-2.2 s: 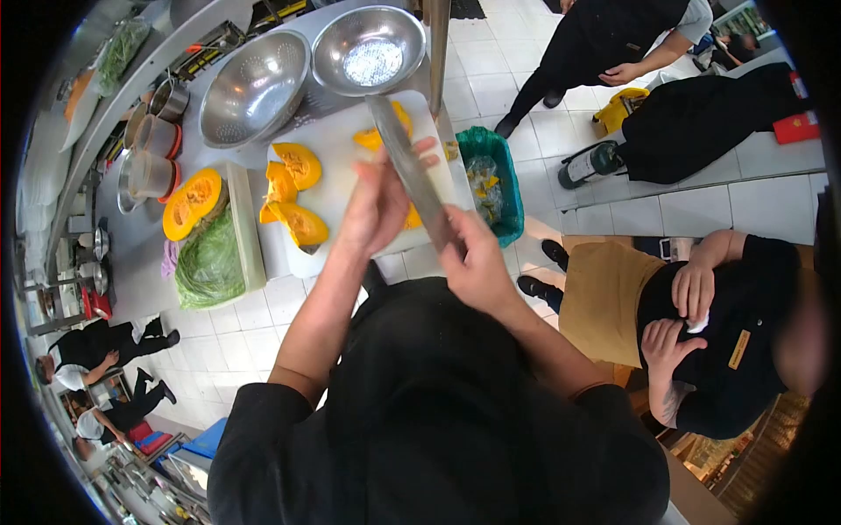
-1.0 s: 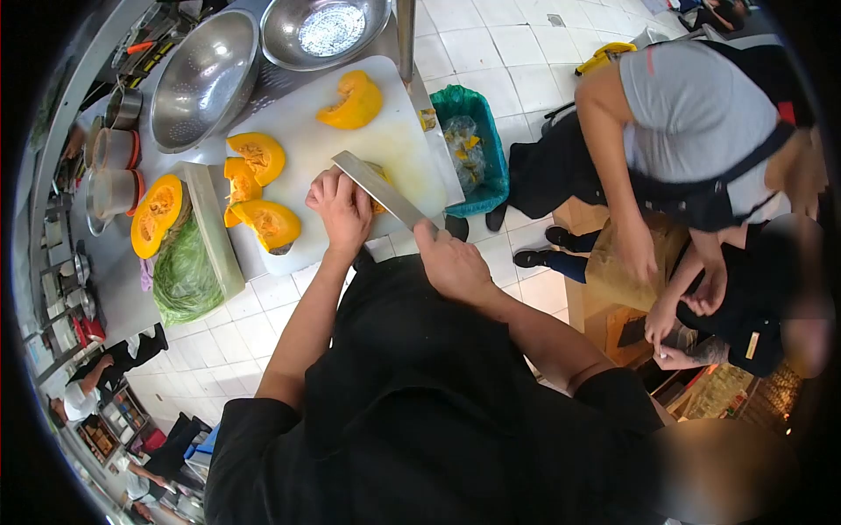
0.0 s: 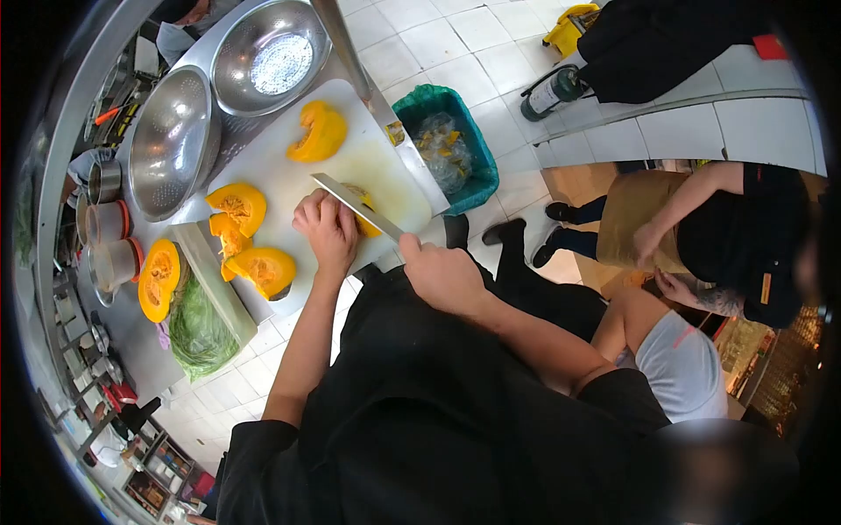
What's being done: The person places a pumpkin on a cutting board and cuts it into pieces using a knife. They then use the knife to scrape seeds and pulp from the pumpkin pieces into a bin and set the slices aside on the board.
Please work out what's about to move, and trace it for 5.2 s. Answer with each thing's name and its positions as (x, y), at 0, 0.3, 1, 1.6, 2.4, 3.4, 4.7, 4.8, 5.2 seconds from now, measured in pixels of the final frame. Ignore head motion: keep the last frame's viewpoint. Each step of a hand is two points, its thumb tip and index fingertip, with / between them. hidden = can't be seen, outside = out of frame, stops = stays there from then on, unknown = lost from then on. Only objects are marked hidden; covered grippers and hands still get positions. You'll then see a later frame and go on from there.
large kitchen knife: (364, 210) (361, 209) (362, 188) (366, 202) (370, 202) (338, 209) (416, 162) (393, 180) (352, 224)
pumpkin wedge: (359, 211) (358, 215) (356, 214) (357, 217) (350, 216) (353, 214) (343, 217) stops
left hand: (345, 204)/(339, 194) (344, 207)/(337, 196) (344, 203)/(340, 195) (345, 205)/(340, 196) (376, 234)/(329, 207) (382, 228)/(333, 200) (364, 246)/(332, 205) (366, 244)/(331, 206) (366, 234)/(329, 205)
right hand: (412, 259)/(416, 247) (414, 258)/(416, 248) (405, 231)/(406, 222) (430, 247)/(427, 233) (427, 244)/(424, 223) (400, 249)/(399, 237) (446, 218)/(449, 202) (441, 231)/(441, 213) (420, 268)/(414, 244)

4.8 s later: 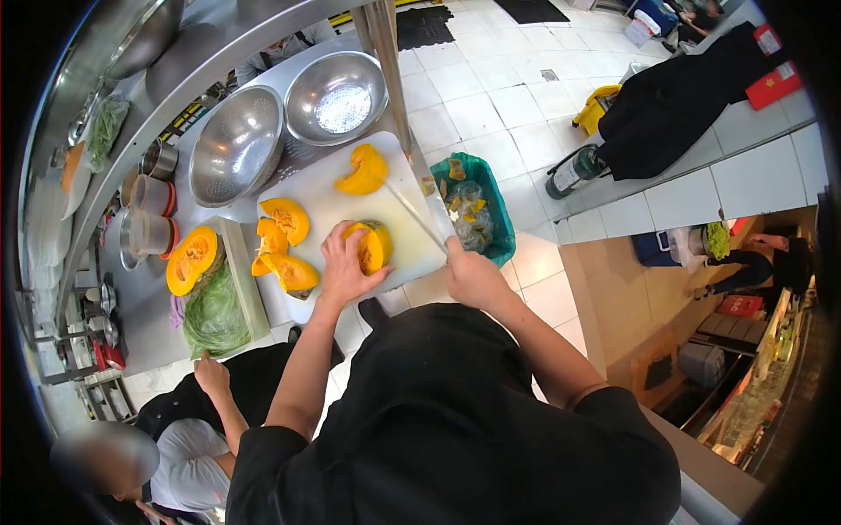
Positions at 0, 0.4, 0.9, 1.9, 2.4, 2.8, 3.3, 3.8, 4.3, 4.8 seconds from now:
large kitchen knife: (419, 219) (380, 247) (367, 241) (387, 224) (415, 231) (425, 216) (374, 250) (367, 227) (417, 218) (369, 234)
right hand: (453, 267)/(455, 253) (430, 294)/(428, 273) (412, 283)/(411, 268) (417, 254)/(418, 248) (450, 276)/(449, 265) (448, 267)/(451, 253) (414, 296)/(418, 282) (408, 266)/(410, 260) (445, 263)/(450, 256) (409, 276)/(409, 266)

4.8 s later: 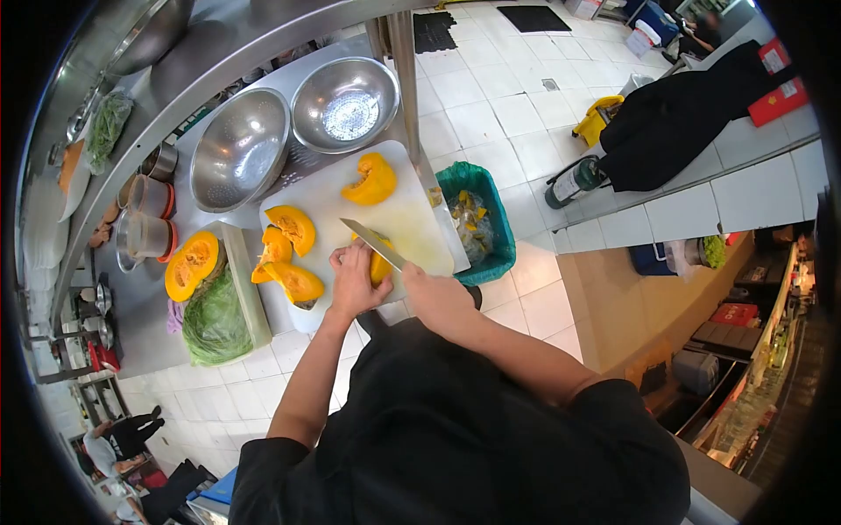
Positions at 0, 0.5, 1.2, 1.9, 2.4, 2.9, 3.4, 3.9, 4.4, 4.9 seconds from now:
large kitchen knife: (378, 245) (372, 233) (386, 251) (381, 230) (435, 241) (467, 223) (430, 241) (428, 239) (424, 240) (406, 241)
pumpkin wedge: (376, 260) (377, 264) (374, 263) (378, 263) (360, 233) (337, 213) stops
pumpkin wedge: (297, 283) (297, 283) (297, 283) (297, 283) (297, 283) (297, 283) (290, 280) (357, 279) (383, 254) (389, 251)
left hand: (387, 278)/(375, 244) (385, 286)/(378, 249) (383, 281)/(377, 248) (384, 290)/(382, 258) (372, 257)/(362, 227) (372, 251)/(362, 228) (305, 294)/(271, 295) (334, 297)/(342, 295) (367, 266)/(358, 277) (405, 265)/(392, 233)
right hand: (418, 289)/(418, 278) (407, 273)/(407, 266) (424, 297)/(426, 290) (408, 270)/(408, 262) (462, 277)/(465, 278) (479, 248)/(481, 251) (455, 271)/(463, 276) (453, 272)/(461, 268) (461, 284)/(460, 276) (450, 283)/(447, 272)

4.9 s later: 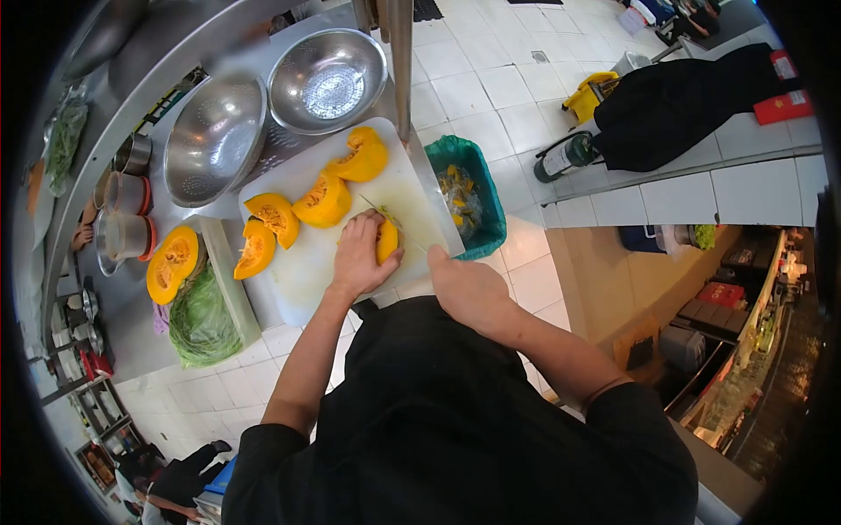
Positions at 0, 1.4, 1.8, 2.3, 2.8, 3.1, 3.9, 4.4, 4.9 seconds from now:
large kitchen knife: (399, 231) (433, 200) (421, 209) (452, 220) (417, 220) (412, 238) (407, 222) (424, 210) (428, 211)
pumpkin wedge: (380, 239) (398, 247) (395, 242) (384, 233) (392, 244) (393, 244) (392, 244) (395, 246) (392, 239)
left hand: (397, 253)/(382, 220) (411, 264)/(397, 226) (411, 258)/(389, 223) (468, 225)/(453, 193) (410, 263)/(394, 230) (407, 263)/(393, 224) (407, 262)/(394, 224) (407, 267)/(396, 227) (412, 252)/(393, 218)
right hand: (448, 276)/(445, 264) (471, 255)/(473, 246) (464, 255)/(467, 244) (472, 249)/(478, 239) (459, 272)/(459, 260) (456, 295)/(459, 283) (445, 267)/(447, 261) (463, 260)/(461, 247) (469, 265)/(469, 251)

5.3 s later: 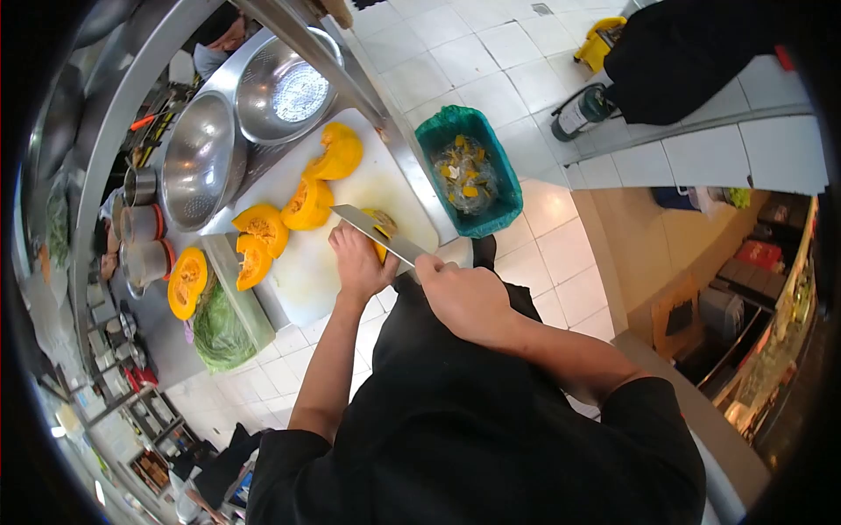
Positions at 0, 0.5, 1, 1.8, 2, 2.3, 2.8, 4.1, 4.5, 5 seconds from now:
large kitchen knife: (378, 235) (369, 213) (377, 224) (386, 226) (389, 231) (366, 214) (367, 204) (416, 190) (371, 237) (367, 231)
left hand: (396, 249)/(366, 219) (396, 247)/(369, 217) (393, 249)/(368, 218) (393, 248)/(369, 218) (393, 248)/(369, 217) (394, 248)/(369, 217) (397, 250)/(374, 221) (388, 243)/(353, 221) (391, 252)/(357, 219) (382, 267)/(355, 220)
right hand: (438, 285)/(440, 270) (417, 256)/(421, 249) (430, 267)/(434, 261) (442, 268)/(445, 260) (448, 278)/(452, 271) (416, 255)/(419, 249) (417, 246)/(419, 239) (440, 238)/(448, 230) (425, 289)/(429, 275) (418, 274)/(422, 268)

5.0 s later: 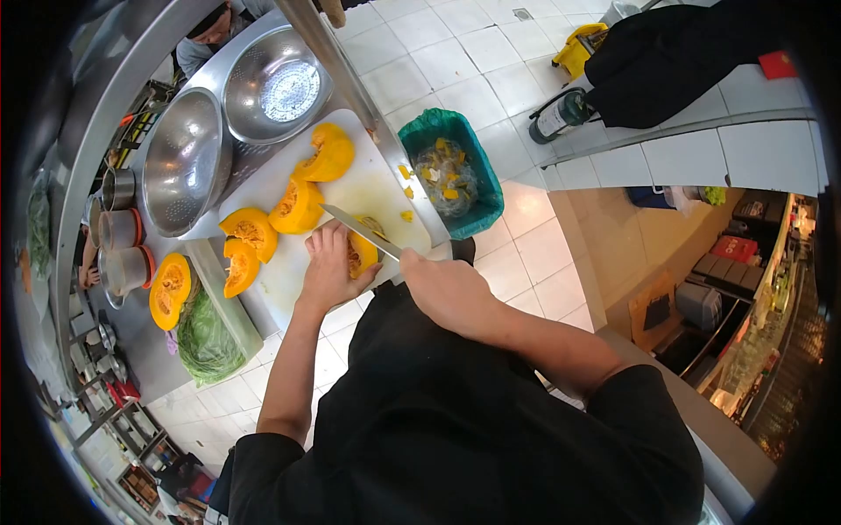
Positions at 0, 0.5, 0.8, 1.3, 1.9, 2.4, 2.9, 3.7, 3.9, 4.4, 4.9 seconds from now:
large kitchen knife: (365, 234) (359, 213) (372, 220) (363, 219) (353, 212) (374, 225) (374, 248) (376, 249) (368, 235) (374, 215) (376, 239)
right hand: (418, 276)/(422, 270) (405, 245)/(404, 239) (432, 259)/(427, 252) (415, 253)/(414, 245) (408, 245)/(403, 237) (436, 266)/(431, 254) (428, 297)/(431, 281) (430, 300)/(433, 291) (414, 282)/(419, 278) (415, 257)/(417, 246) (431, 278)/(431, 269)

